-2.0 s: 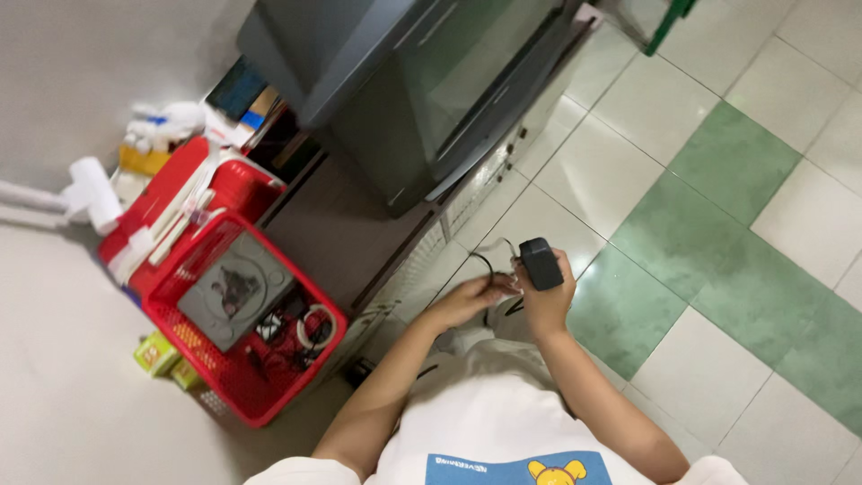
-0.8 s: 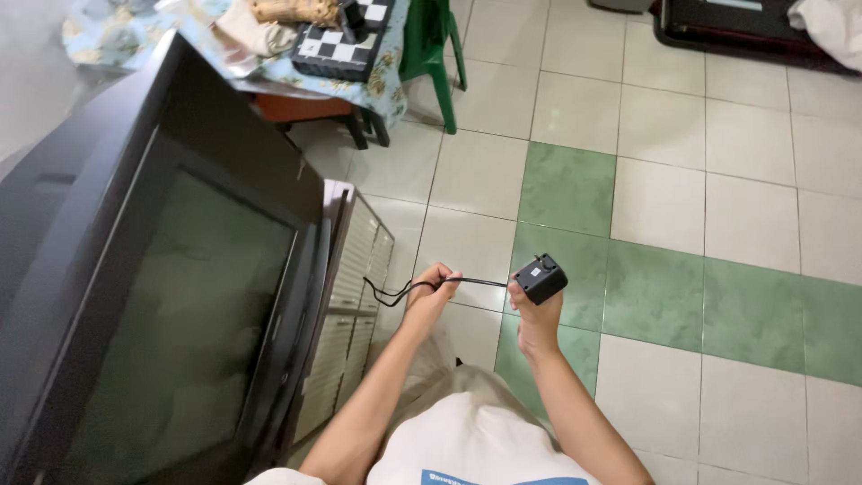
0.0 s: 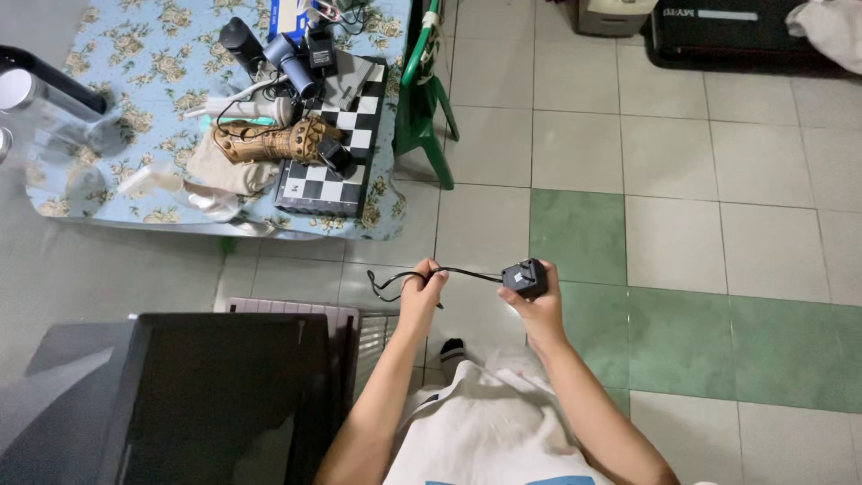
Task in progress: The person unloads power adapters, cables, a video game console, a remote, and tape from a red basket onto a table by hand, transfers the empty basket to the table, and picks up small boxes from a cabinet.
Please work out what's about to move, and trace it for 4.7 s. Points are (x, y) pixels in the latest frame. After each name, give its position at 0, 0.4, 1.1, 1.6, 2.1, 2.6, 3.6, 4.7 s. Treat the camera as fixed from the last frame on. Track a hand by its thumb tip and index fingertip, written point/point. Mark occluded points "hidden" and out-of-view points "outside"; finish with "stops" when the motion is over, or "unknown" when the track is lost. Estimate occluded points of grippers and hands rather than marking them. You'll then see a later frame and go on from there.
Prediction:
black power adapter with white label and cable: (524, 279) (529, 171) outside outside outside outside outside hidden
left hand: (444, 271)/(437, 282) (475, 165)/(464, 182) outside outside outside outside (340, 61)/(321, 83) (367, 316)/(363, 344)
right hand: (498, 291)/(525, 267) (509, 183)/(531, 158) (505, 3)/outside outside outside outside outside (237, 228)/(222, 236)

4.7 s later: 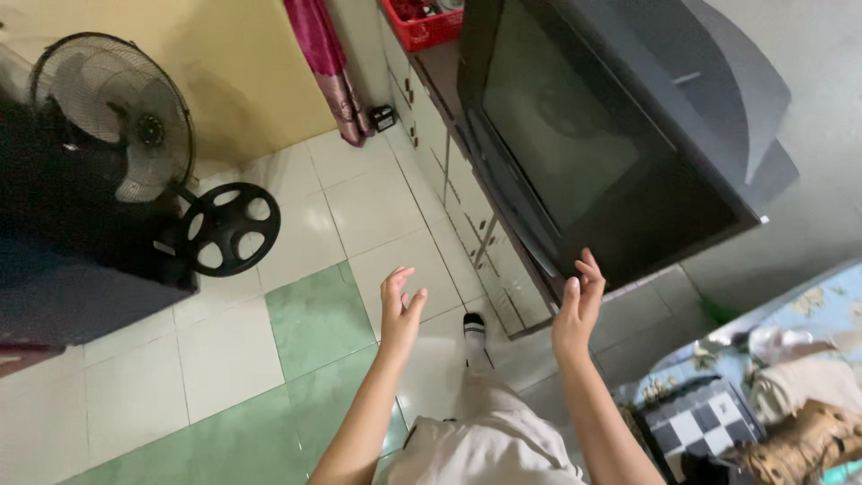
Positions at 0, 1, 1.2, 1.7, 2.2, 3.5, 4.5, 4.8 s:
left hand: (422, 291)/(410, 269) (253, 74)/(249, 63) (231, 43)/(225, 30) outside outside outside outside outside
right hand: (574, 279)/(579, 265) (337, 73)/(335, 63) (320, 46)/(318, 36) outside outside outside outside outside

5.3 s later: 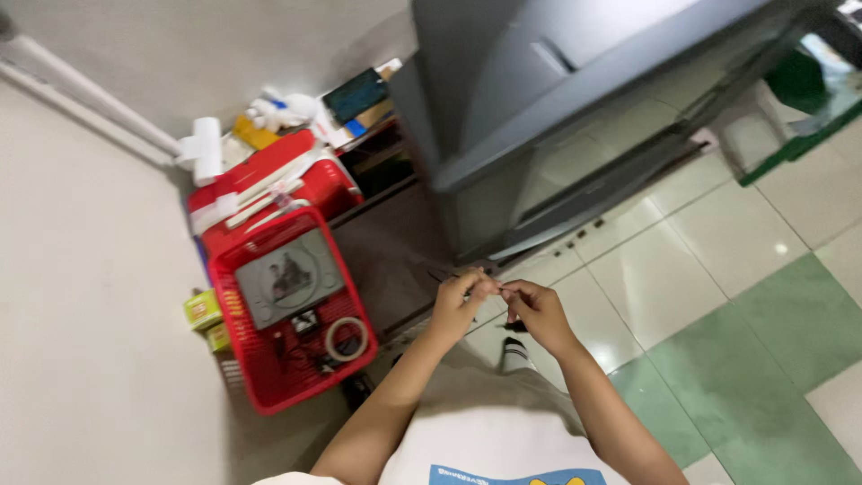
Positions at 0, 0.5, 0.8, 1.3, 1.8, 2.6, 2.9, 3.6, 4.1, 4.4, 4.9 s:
black plug adapter with thin cable: (516, 325) (749, 283) (795, 292) (857, 236) outside outside outside outside outside outside outside
left hand: (492, 285)/(490, 288) (675, 237)/(659, 261) (742, 272)/(723, 276) (823, 243)/(828, 224) outside outside outside outside outside outside outside
right hand: (504, 293)/(498, 292) (710, 283)/(708, 276) (790, 290)/(787, 281) outside/(840, 223) outside outside outside outside outside outside outside

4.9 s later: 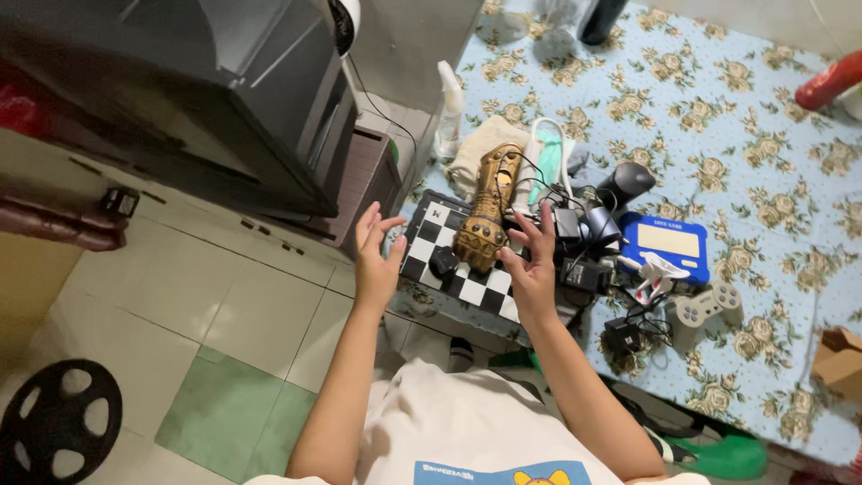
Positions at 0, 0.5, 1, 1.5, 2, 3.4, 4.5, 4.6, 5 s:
gray video game console: hidden hidden outside outside outside outside (17, 62) stops
left hand: (403, 238)/(404, 222) (250, 261)/(245, 245) (94, 288)/(88, 274) outside outside outside outside/(14, 92) (0, 82)/(12, 92) outside/(11, 86)
right hand: (501, 251)/(537, 206) (377, 236)/(386, 202) (211, 243)/(217, 218) (101, 186)/(91, 162) outside outside outside/(20, 51) (3, 65)/(27, 55) (12, 68)/(31, 53)

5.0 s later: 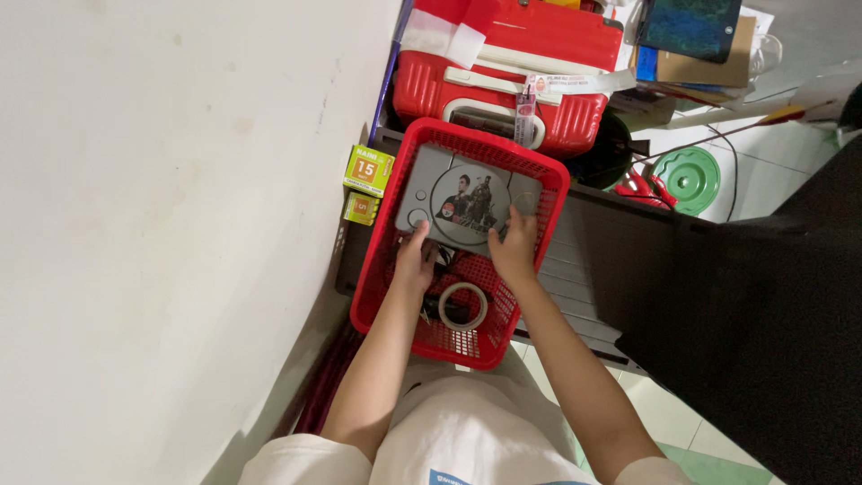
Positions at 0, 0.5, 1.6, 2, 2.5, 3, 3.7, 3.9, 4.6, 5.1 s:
gray video game console: (469, 202) (474, 211) (580, 455) outside outside outside outside outside outside outside
left hand: (424, 225)/(419, 223) (423, 236)/(419, 227) (497, 461)/(463, 404) outside outside outside outside outside outside outside
right hand: (491, 231)/(514, 203) (487, 265)/(506, 234) outside outside outside outside outside outside outside outside

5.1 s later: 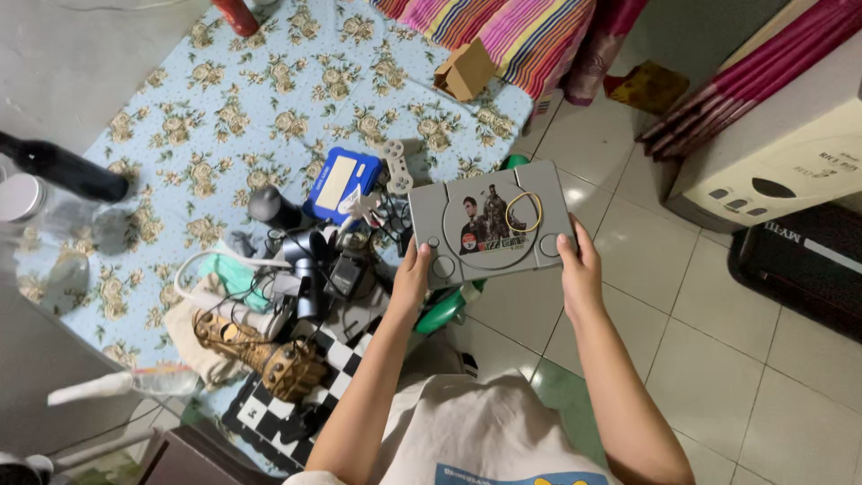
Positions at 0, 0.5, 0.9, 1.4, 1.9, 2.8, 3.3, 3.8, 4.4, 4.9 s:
gray video game console: (490, 224) (481, 136) (461, 117) (451, 107) (468, 123) hidden hidden hidden hidden hidden
yellow rubber band: (524, 212) (505, 119) (478, 99) (469, 89) (485, 105) hidden hidden hidden hidden hidden
left hand: (426, 249)/(417, 238) (447, 178)/(419, 165) (444, 170)/(413, 161) (428, 155)/(396, 142) (372, 254)/(333, 248) outside outside outside outside outside
right hand: (561, 239)/(568, 218) (536, 136)/(539, 125) (507, 107)/(507, 94) (474, 121)/(476, 86) (415, 200)/(401, 162) outside outside outside outside outside

